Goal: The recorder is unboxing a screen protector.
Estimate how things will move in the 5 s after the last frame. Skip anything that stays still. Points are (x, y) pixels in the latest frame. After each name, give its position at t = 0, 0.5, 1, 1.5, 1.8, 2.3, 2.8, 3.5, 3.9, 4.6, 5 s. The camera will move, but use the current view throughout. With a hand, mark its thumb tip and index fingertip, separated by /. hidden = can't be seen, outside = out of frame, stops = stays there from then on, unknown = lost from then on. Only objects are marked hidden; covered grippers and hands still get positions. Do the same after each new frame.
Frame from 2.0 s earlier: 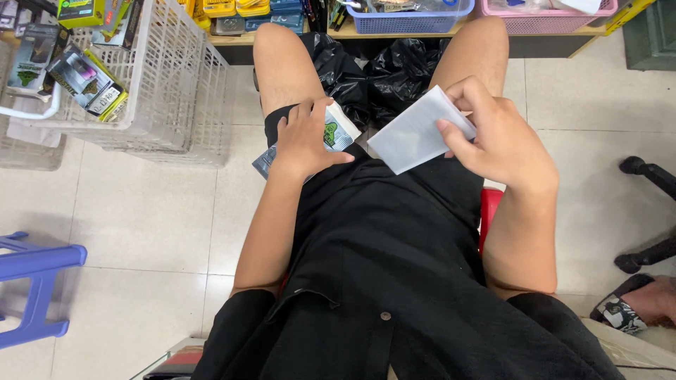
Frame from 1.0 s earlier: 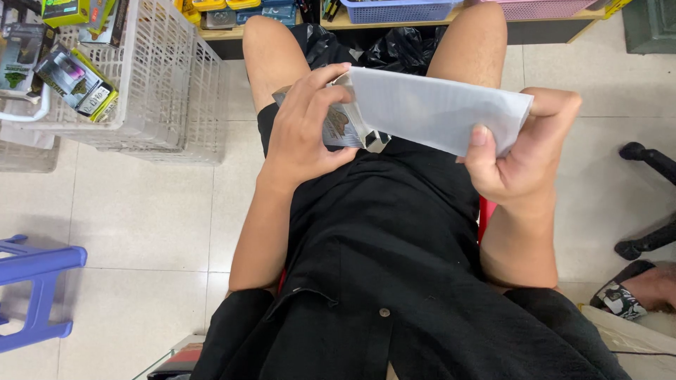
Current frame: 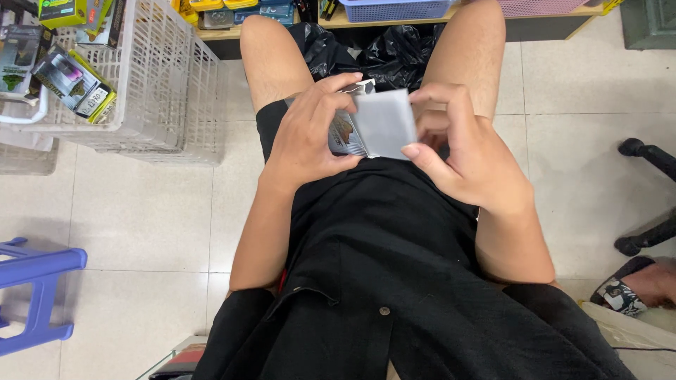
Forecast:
silver screen protector box labelled 15 PRO: (338, 125) (343, 121) (328, 140) (346, 170) (346, 172) (343, 171) (343, 172) (349, 204) (347, 208) (351, 204) (350, 204)
screen protectors in frosted white sleeves: (380, 125) (359, 117) hidden hidden hidden hidden hidden hidden hidden hidden hidden
left hand: (361, 148)/(347, 108) (365, 152)/(342, 91) (348, 174)/(325, 102) (369, 191)/(361, 148) (369, 194)/(362, 155) (370, 194)/(355, 138) (370, 192)/(352, 134) (341, 237)/(369, 156) (339, 245)/(373, 174) (342, 238)/(376, 166) (338, 234)/(379, 167)
right hand: (408, 139)/(431, 96) (370, 163)/(374, 107) (350, 165)/(355, 126) (382, 188)/(379, 156) (376, 187)/(372, 160) (381, 187)/(364, 164) (372, 201)/(361, 155) (371, 202)/(370, 183) (378, 210)/(381, 203) (379, 203)/(379, 196) (380, 201)/(379, 198)

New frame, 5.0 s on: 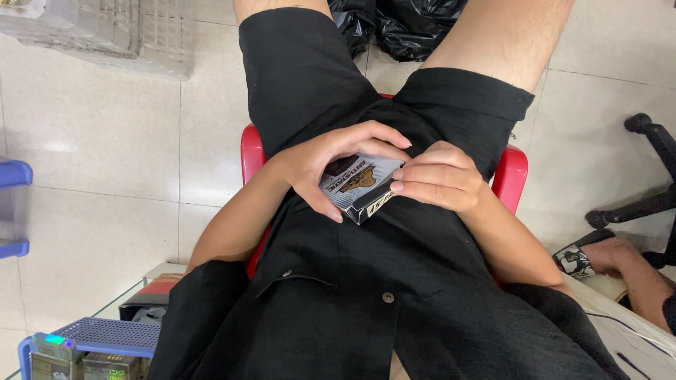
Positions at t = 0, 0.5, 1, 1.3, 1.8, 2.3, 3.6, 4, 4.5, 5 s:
silver screen protector box labelled 15 PRO: (357, 184) (355, 183) (354, 179) (354, 182) (357, 184) (359, 177) (364, 181) (364, 172) (373, 121) outside
left hand: (339, 222)/(400, 142) (334, 219)/(403, 148) (338, 214)/(399, 144) (341, 219)/(404, 146) (343, 219)/(407, 149) (347, 216)/(400, 150) (370, 216)/(383, 188) (367, 206)/(390, 161) (368, 137)/(380, 102) outside
right hand: (392, 182)/(392, 180) (391, 189)/(393, 184) (382, 194)/(378, 191) (383, 205)/(378, 199) (387, 201)/(382, 199) (390, 190)/(388, 183) (386, 208)/(392, 186) (383, 194)/(391, 168) (431, 137)/(461, 99) outside

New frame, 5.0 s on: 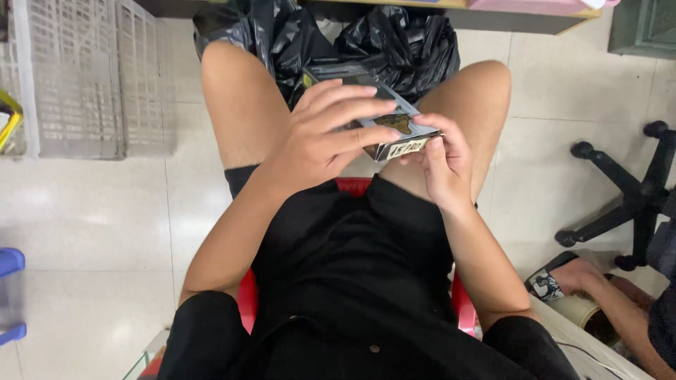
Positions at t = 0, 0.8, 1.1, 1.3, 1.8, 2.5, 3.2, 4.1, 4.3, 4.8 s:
silver screen protector box labelled 15 PRO: (375, 111) outside outside outside hidden hidden hidden hidden hidden hidden
silver anti-static screen protector box: hidden outside outside outside outside outside outside outside outside (198, 256)
left hand: (371, 140)/(395, 136) (336, 59)/(324, 13) (337, 61)/(334, 25) (340, 60)/(339, 26) outside outside outside outside outside (262, 256)/(203, 226)
right hand: (434, 138)/(419, 117) outside outside outside outside outside outside (200, 217)/(169, 188) (222, 204)/(200, 171) (276, 272)/(266, 189)

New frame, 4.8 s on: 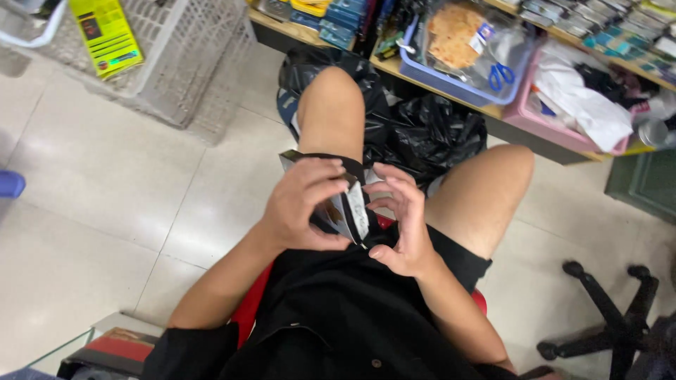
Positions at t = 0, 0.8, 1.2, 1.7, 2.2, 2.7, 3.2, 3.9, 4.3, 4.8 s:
silver anti-static screen protector box: (333, 203) (397, 257) (397, 260) (366, 325) (316, 275) (311, 306) (336, 303) outside stops
stack of white-sleeved screen protectors: hidden hidden hidden hidden (473, 289) (462, 296) (456, 299) outside stops
single translucent white sleeve: hidden hidden hidden hidden hidden hidden (480, 258) (419, 343) (440, 322) (442, 320)
left hand: (353, 232)/(341, 184) (352, 241)/(367, 186) (358, 262)/(360, 202) (322, 339)/(308, 221) (254, 263)/(216, 161) (251, 259)/(285, 171) (299, 260)/(310, 204) (365, 336)/(409, 284) (433, 357)/(470, 314) (425, 368)/(435, 331)
right hand: (370, 244)/(389, 177) (457, 232)/(456, 218) (462, 213)/(459, 195) (423, 243)/(401, 208) (483, 254)/(495, 228) (472, 267)/(483, 257) (500, 263)/(502, 260) (437, 340)/(450, 333) (471, 326)/(486, 326) (488, 320)/(492, 323)

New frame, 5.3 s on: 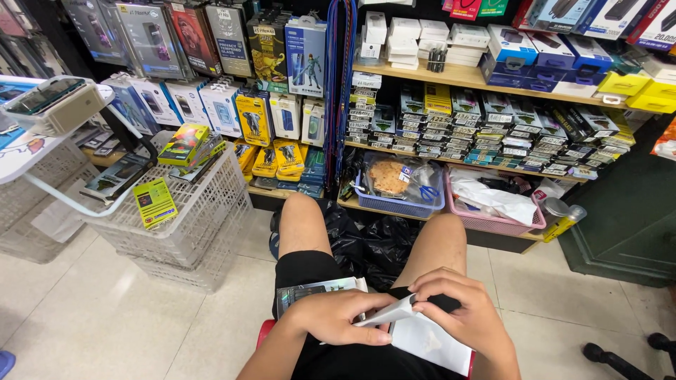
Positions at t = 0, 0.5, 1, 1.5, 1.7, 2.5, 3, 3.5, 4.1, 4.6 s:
single translucent white sleeve: (387, 312) (369, 294) (392, 295) (363, 273) (352, 237) (345, 237) (355, 241) (369, 247) (385, 263) (396, 274)
black screen protector with gold gorilla logo: hidden (431, 286) (409, 319) (388, 286) (372, 261) (368, 260) (376, 272) (388, 280) (400, 294) (407, 306)
left hand: (385, 341)/(388, 329) (369, 312)/(379, 298) (396, 319)/(416, 308) (371, 287)/(410, 268) (351, 246)/(396, 251) (344, 246)/(383, 248) (353, 253)/(386, 255) (364, 259)/(393, 268) (382, 267)/(419, 293) (390, 283)/(418, 323)
right hand: (416, 306)/(419, 298) (462, 283)/(465, 279) (441, 284)/(437, 281) (421, 304)/(427, 255) (366, 349)/(360, 309) (349, 352)/(342, 310) (384, 350)/(356, 293) (408, 327)/(374, 271) (442, 301)/(401, 251) (460, 260)/(424, 216)

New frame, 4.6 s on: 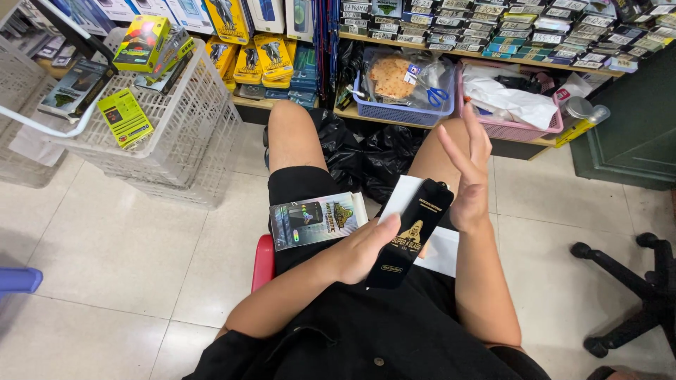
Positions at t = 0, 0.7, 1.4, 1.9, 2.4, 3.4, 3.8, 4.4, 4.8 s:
single translucent white sleeve: (399, 201) (377, 199) (373, 192) (374, 197) (369, 194) (375, 202) (372, 193) (379, 197) (426, 176)
black screen protector with gold gorilla logo: (410, 234) (449, 213) (458, 191) (441, 184) (419, 180) (397, 184) hidden hidden hidden
left hand: (392, 212)/(421, 250) (378, 202)/(381, 193) (377, 199)/(375, 180) (379, 199)/(381, 191) (375, 196)/(377, 187) (385, 198)/(386, 188) (381, 195)/(382, 185) (381, 191)/(380, 182) (353, 238)/(356, 205)
right hand: (479, 186)/(437, 130) (501, 204)/(519, 189) (506, 189)/(544, 174) (472, 174)/(503, 174) (456, 177)/(468, 160) (408, 190)/(416, 185) (384, 203)/(395, 190) (386, 199)/(388, 180) (437, 173)/(450, 175)

